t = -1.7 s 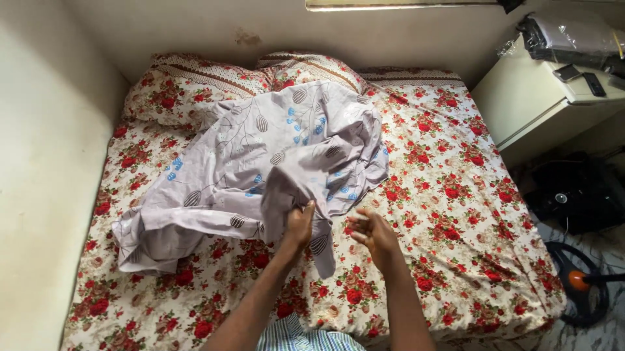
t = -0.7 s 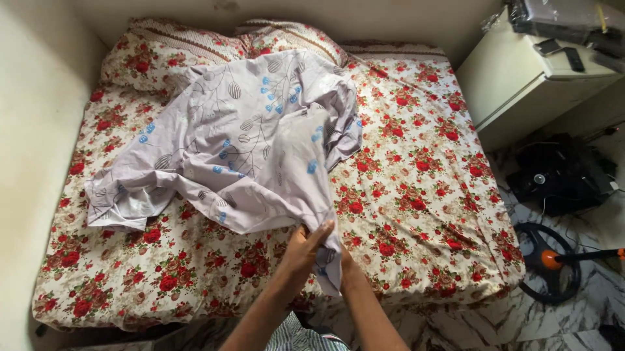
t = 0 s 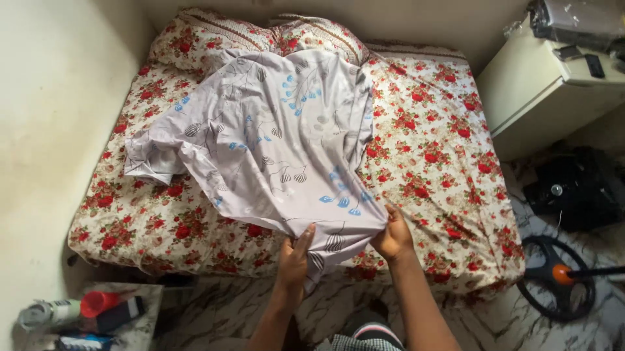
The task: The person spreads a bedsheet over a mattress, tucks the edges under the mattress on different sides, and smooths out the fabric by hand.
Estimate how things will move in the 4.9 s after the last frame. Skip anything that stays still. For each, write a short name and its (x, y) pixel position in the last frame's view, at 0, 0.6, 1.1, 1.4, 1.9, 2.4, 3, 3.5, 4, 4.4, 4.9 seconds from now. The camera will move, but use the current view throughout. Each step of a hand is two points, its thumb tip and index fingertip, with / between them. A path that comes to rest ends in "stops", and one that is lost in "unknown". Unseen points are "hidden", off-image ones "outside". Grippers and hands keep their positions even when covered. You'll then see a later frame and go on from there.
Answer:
lilac bedsheet with blue leaf print: (273, 146) (322, 170) (364, 213) (380, 220) (462, 228) (508, 227) (519, 259) (560, 275) (586, 295) (580, 306) (523, 272)
left hand: (308, 231)/(309, 225) (405, 252)/(394, 250) (477, 307)/(453, 290) (505, 339)/(485, 320) (577, 326)/(558, 309) (624, 339)/(618, 326) outside outside outside outside outside
right hand: (388, 204)/(371, 201) (435, 187)/(416, 185) (486, 199)/(461, 199) (495, 199)/(477, 198) (583, 172)/(576, 165) outside/(603, 200) (617, 220)/(597, 223) outside outside outside (613, 267)/(608, 267)

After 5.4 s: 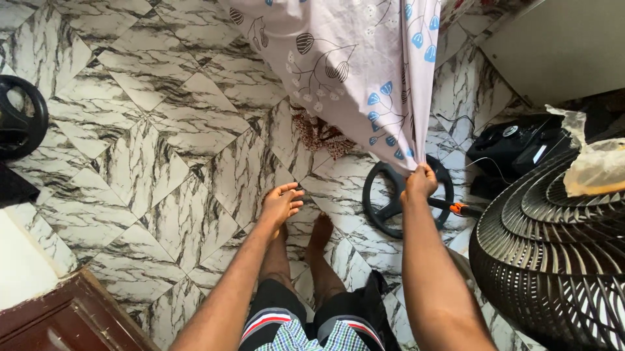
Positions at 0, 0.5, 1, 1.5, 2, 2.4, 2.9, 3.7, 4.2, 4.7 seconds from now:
lilac bedsheet with blue leaf print: (352, 59) (342, 60) (330, 23) (327, 6) (324, 19) (320, 4) (287, 0) (319, 21) (335, 25) (347, 28)
left hand: (292, 191)/(295, 185) (289, 147)/(292, 141) (271, 93)/(275, 92) (293, 15)/(290, 23) outside/(298, 5) outside/(270, 2) outside/(194, 3) (334, 60)/(323, 38) (327, 51)/(317, 48) (325, 63)/(318, 66)
right hand: (422, 164)/(419, 161) (414, 164)/(416, 160) (359, 120)/(358, 117) (348, 62)/(356, 58) (346, 58)/(349, 63) (321, 61)/(321, 63) (271, 57)/(272, 57) (394, 73)/(390, 84) (391, 75)/(384, 90) (396, 94)/(392, 96)

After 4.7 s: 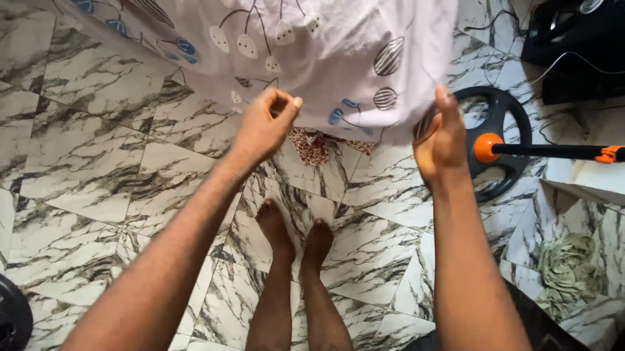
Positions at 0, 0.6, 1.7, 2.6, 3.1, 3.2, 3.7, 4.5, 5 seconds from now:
lilac bedsheet with blue leaf print: (312, 54) (326, 88) (296, 70) (290, 56) outside stops
left hand: (299, 105)/(291, 113) (357, 174)/(325, 132) (276, 101)/(268, 106) (215, 40)/(205, 55) (194, 31)/(216, 49) (175, 51)/(210, 62) unknown
right hand: (440, 100)/(427, 98) (467, 124)/(427, 115) (382, 147)/(396, 139) (370, 79)/(374, 89) (385, 88)/(384, 82) (401, 102)/(394, 91) unknown

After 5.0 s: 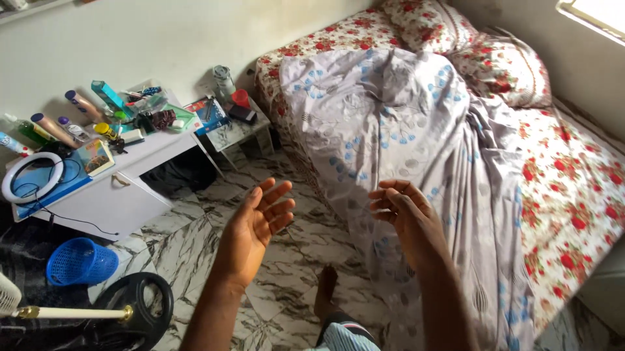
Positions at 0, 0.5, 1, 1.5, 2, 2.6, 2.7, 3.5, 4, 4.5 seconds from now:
lilac bedsheet with blue leaf print: (415, 161) (415, 161) (415, 161) (415, 161) (415, 161) (380, 76) (382, 81) (391, 40) (381, 42) (389, 57)
left hand: (254, 193)/(273, 183) (271, 103)/(282, 103) (260, 55)/(268, 55) (255, 30)/(264, 32) (274, 36)/(279, 41) (282, 50)/(284, 55) (282, 52)/(284, 57) (326, 47)/(331, 39) (336, 39)/(335, 48) (339, 45)/(336, 58)
right hand: (394, 192)/(382, 187) (380, 107)/(371, 107) (345, 66)/(339, 69) (312, 37)/(309, 43) (306, 59)/(305, 61) (298, 73)/(305, 62) (300, 78)/(307, 72) (334, 46)/(336, 44) (349, 32)/(353, 30) (329, 52)/(333, 55)

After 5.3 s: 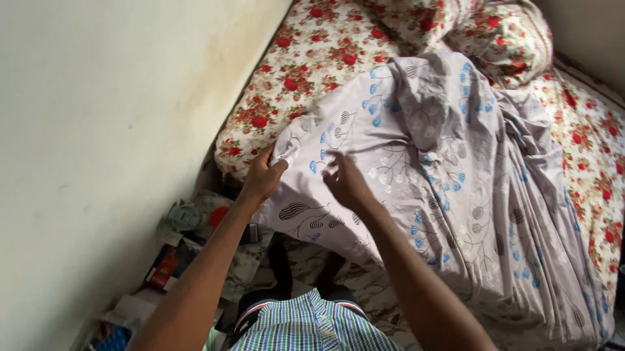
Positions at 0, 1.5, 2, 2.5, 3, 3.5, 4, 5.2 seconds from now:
lilac bedsheet with blue leaf print: (449, 195) (387, 179) (372, 171) (377, 170) (378, 174) (378, 164) (383, 167) (382, 157)
left hand: (284, 164)/(283, 148) (228, 171)/(225, 163) (253, 188)/(236, 188) (238, 188)/(238, 190) (239, 174)/(220, 172) (219, 168)/(216, 168) (238, 179)/(226, 177) (241, 167)/(224, 159)
right hand: (323, 174)/(327, 155) (275, 134)/(282, 132) (254, 136)/(251, 126) (287, 146)/(291, 144) (276, 139)/(276, 135) (318, 91)/(320, 87) (307, 119)/(309, 115) (298, 102)/(304, 96)

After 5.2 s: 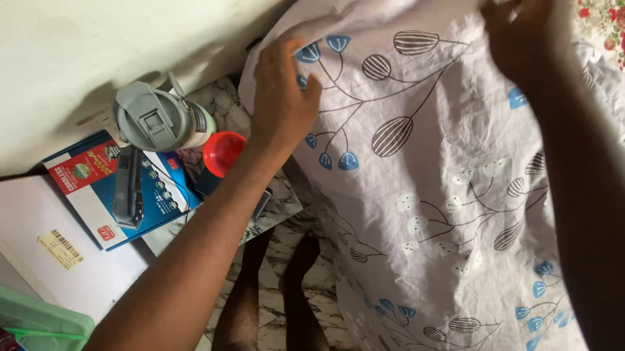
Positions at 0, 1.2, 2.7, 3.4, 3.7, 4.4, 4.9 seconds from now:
lilac bedsheet with blue leaf print: (454, 175) (462, 195) (466, 238) (470, 250) (489, 261) (491, 264) (477, 244)
left hand: (313, 77)/(296, 39) (284, 87)/(274, 85) unknown
right hand: (476, 18)/(491, 12) (362, 183)/(373, 180) (358, 199)/(364, 196) (412, 194)/(429, 199) (454, 200)/(459, 203) (401, 192)/(408, 194) (363, 206)/(393, 194)

